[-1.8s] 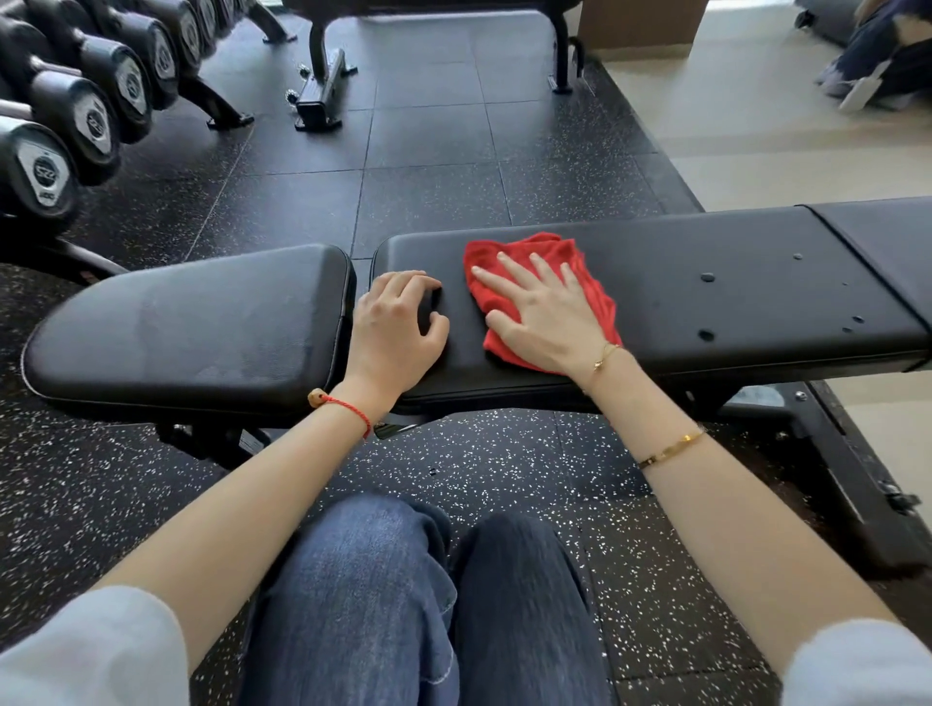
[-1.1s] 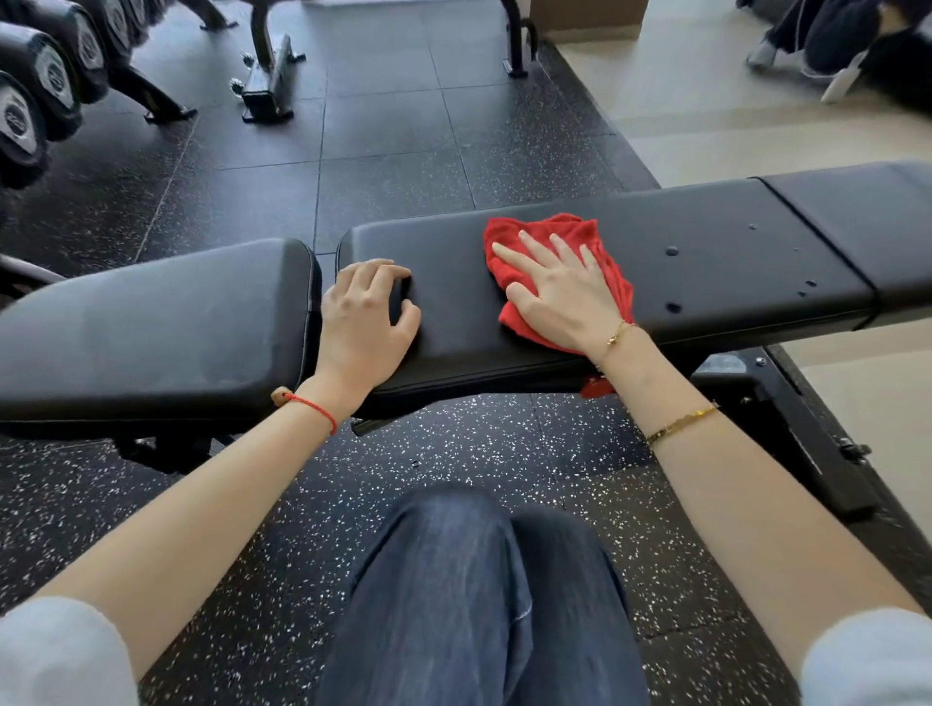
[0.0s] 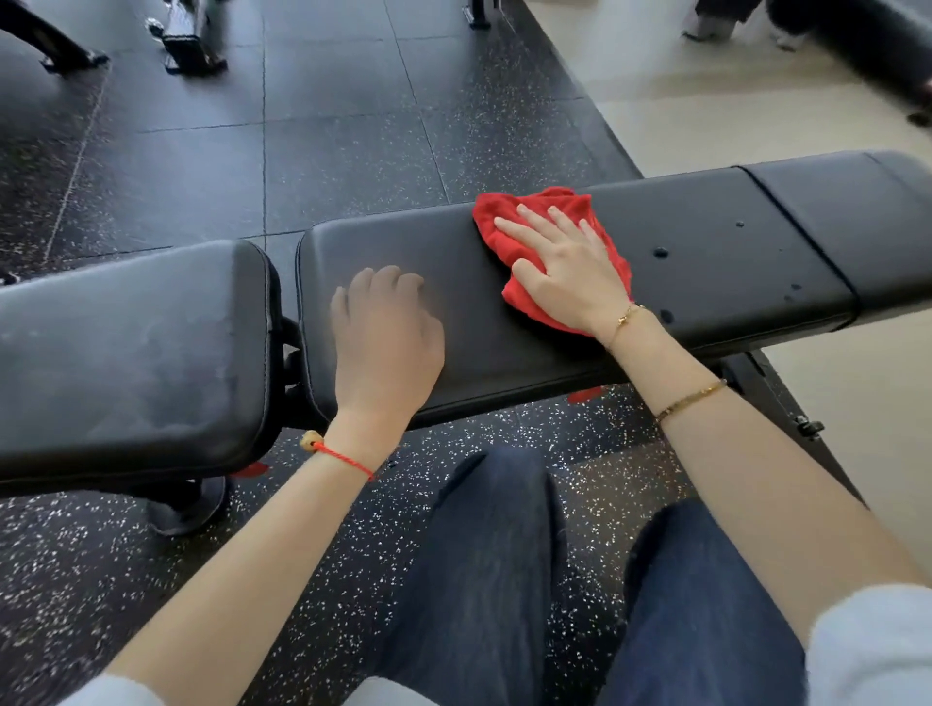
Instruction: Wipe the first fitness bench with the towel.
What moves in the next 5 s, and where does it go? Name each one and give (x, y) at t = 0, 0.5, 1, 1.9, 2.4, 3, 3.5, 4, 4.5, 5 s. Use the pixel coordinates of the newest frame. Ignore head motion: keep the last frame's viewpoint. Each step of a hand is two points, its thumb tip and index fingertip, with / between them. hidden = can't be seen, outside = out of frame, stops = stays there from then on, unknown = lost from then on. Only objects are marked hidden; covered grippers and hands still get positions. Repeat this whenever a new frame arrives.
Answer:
red towel: (552, 259) (569, 282) (576, 297) (637, 258) (625, 280) (600, 292) (591, 259) (621, 231) (634, 260) (583, 282)
left hand: (415, 316)/(409, 288) (415, 314)/(414, 288) (422, 308)/(417, 296) (460, 316)/(448, 293) (460, 317)/(444, 288) (461, 318)/(444, 290) (458, 316)/(446, 289) stops
right hand: (518, 259)/(499, 219) (544, 299)/(509, 255) (541, 322)/(505, 276) (603, 263)/(578, 225) (597, 303)/(558, 260) (569, 323)/(527, 279) (550, 282)/(518, 239) (581, 241)/(557, 202) (604, 278)/(573, 233) (549, 313)/(511, 267)

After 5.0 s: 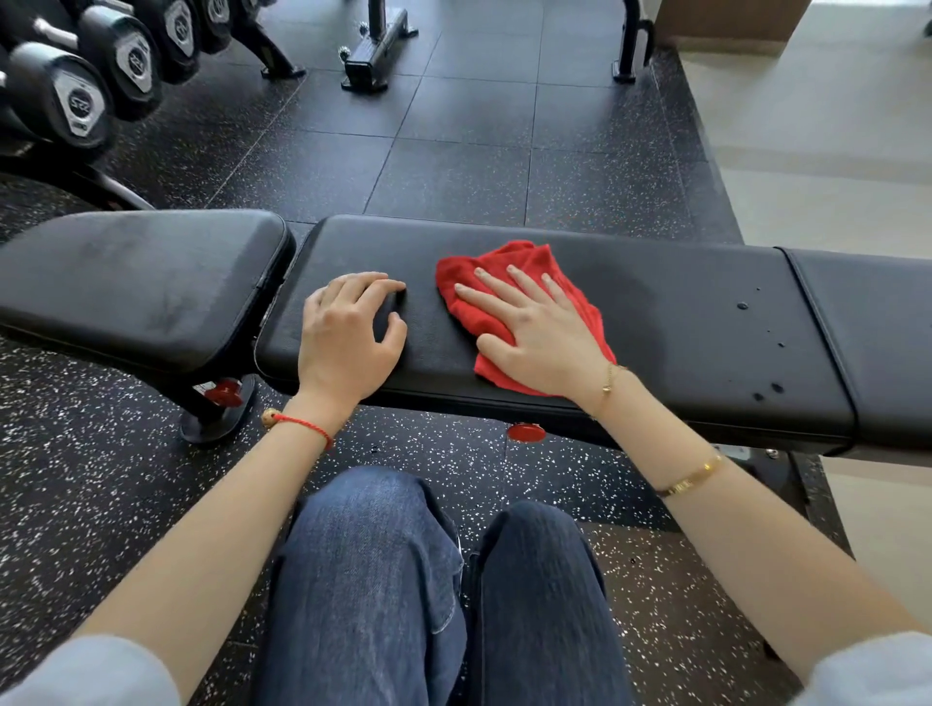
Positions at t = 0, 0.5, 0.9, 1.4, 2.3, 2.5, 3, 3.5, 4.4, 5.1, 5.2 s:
red towel: (524, 316) (536, 280) (588, 308) (519, 312) (580, 328) (624, 298) (636, 334) (620, 339) (710, 344) (728, 369) (763, 352)
left hand: (391, 313)/(396, 289) (392, 314)/(396, 289) (392, 315)/(396, 290) (390, 316)/(397, 290) (391, 318)/(396, 290) (391, 316)/(399, 292) (491, 323)/(496, 301) stops
right hand: (480, 335)/(458, 284) (486, 283)/(475, 240) (544, 314)/(534, 265) (471, 325)/(451, 278) (545, 332)/(522, 287) (581, 289)/(571, 250) (595, 330)/(579, 285) (578, 344)/(556, 295) (665, 339)/(652, 292) (682, 360)/(674, 309) (715, 336)/(710, 293)

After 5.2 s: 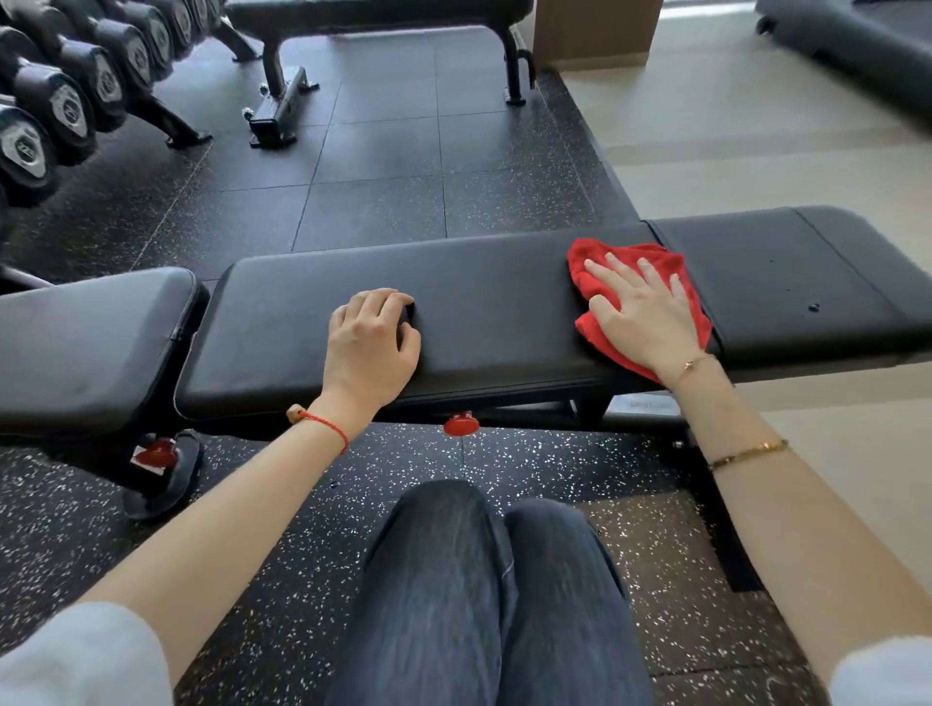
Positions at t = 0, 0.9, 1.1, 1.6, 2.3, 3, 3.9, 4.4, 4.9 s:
red towel: (639, 306) (584, 312) (634, 317) (654, 270) (688, 280) (712, 281) (808, 300) (765, 298) (741, 273)
left hand: (401, 327)/(405, 309) (524, 306)/(517, 290) (543, 316)/(533, 294) (575, 314)/(566, 299) (571, 312)/(571, 297) (570, 314)/(569, 294) (632, 304)/(619, 284) stops
right hand: (597, 301)/(588, 265) (550, 312)/(536, 272) (595, 316)/(585, 274) (616, 273)/(594, 242) (651, 289)/(624, 255) (672, 291)/(647, 256) (775, 304)/(743, 266) (732, 307)/(699, 268) (703, 280)/(676, 244)

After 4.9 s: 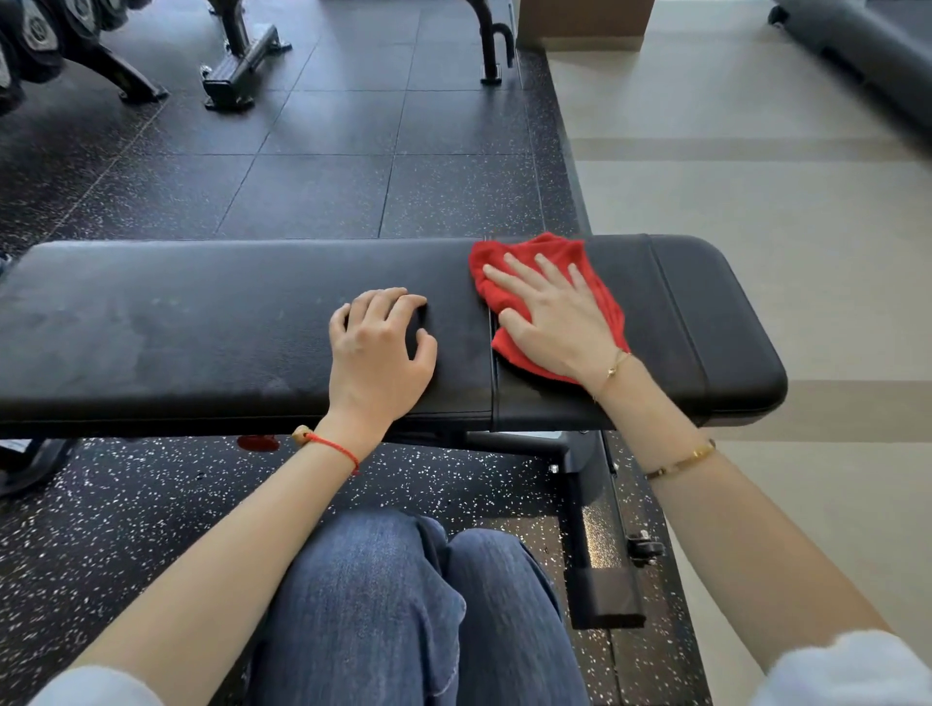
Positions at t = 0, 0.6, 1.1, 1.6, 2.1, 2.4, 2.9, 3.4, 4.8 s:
red towel: (549, 306) (567, 313) (695, 308) (657, 357) (632, 278) (583, 343) (660, 284) (558, 300) (681, 336)
right hand: (504, 311)/(486, 266) (517, 316)/(503, 272) (653, 295)/(645, 257) (615, 352)/(598, 305) (589, 263)/(577, 234) (543, 347)/(518, 303) (619, 268)/(610, 240) (524, 295)/(506, 261) (641, 321)/(635, 280)

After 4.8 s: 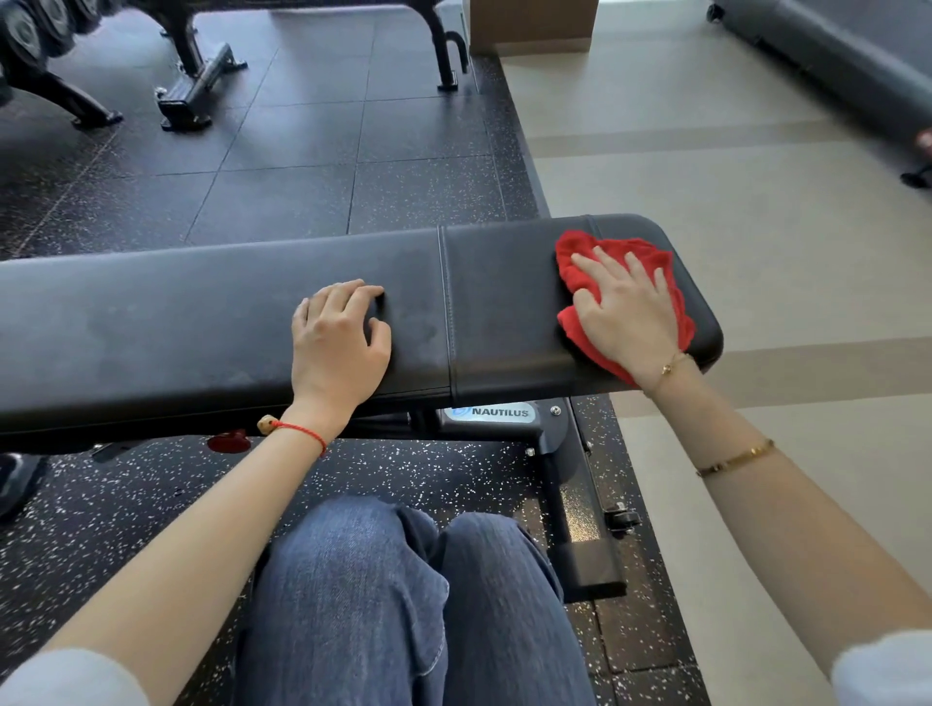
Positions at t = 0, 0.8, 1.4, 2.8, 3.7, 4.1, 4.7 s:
red towel: (623, 303) (519, 283) (464, 321) (554, 328) (537, 302) (530, 306) (518, 297)
left hand: (372, 322)/(375, 293) (365, 319)/(364, 293) (299, 322)/(297, 296) (335, 315)/(326, 292) (396, 317)/(392, 294) stops
right hand: (585, 292)/(578, 255) (484, 277)/(467, 245) (426, 337)/(395, 297) (514, 328)/(499, 285) (491, 307)/(474, 264) (513, 278)/(552, 242) (501, 282)/(532, 264)

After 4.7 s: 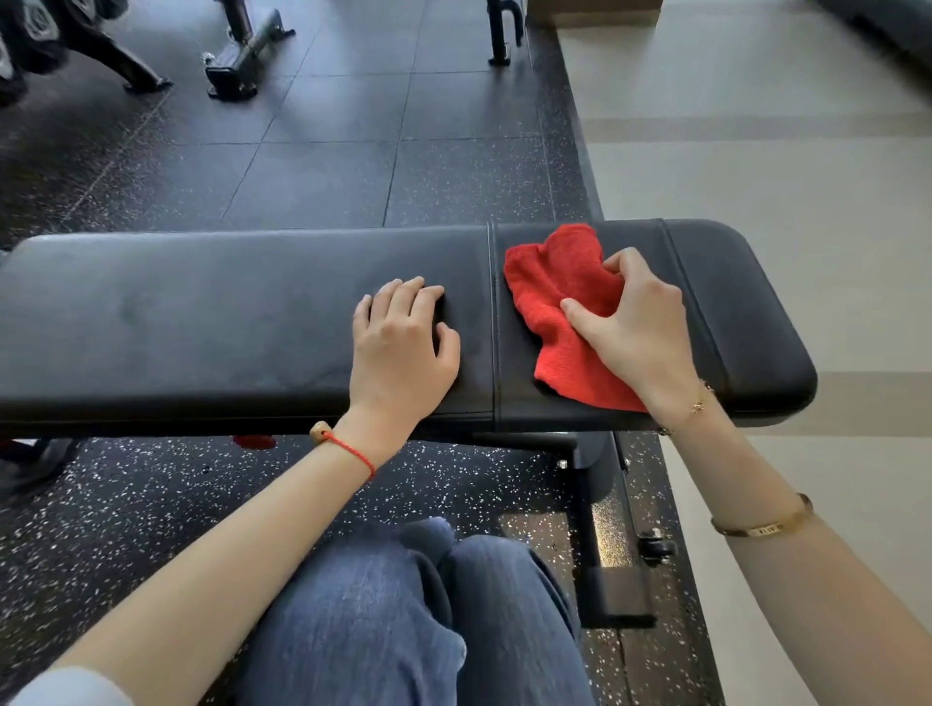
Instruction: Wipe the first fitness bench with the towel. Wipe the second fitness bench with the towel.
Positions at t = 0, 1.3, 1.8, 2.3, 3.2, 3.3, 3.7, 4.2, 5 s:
red towel: (578, 316) hidden hidden hidden outside outside outside outside outside

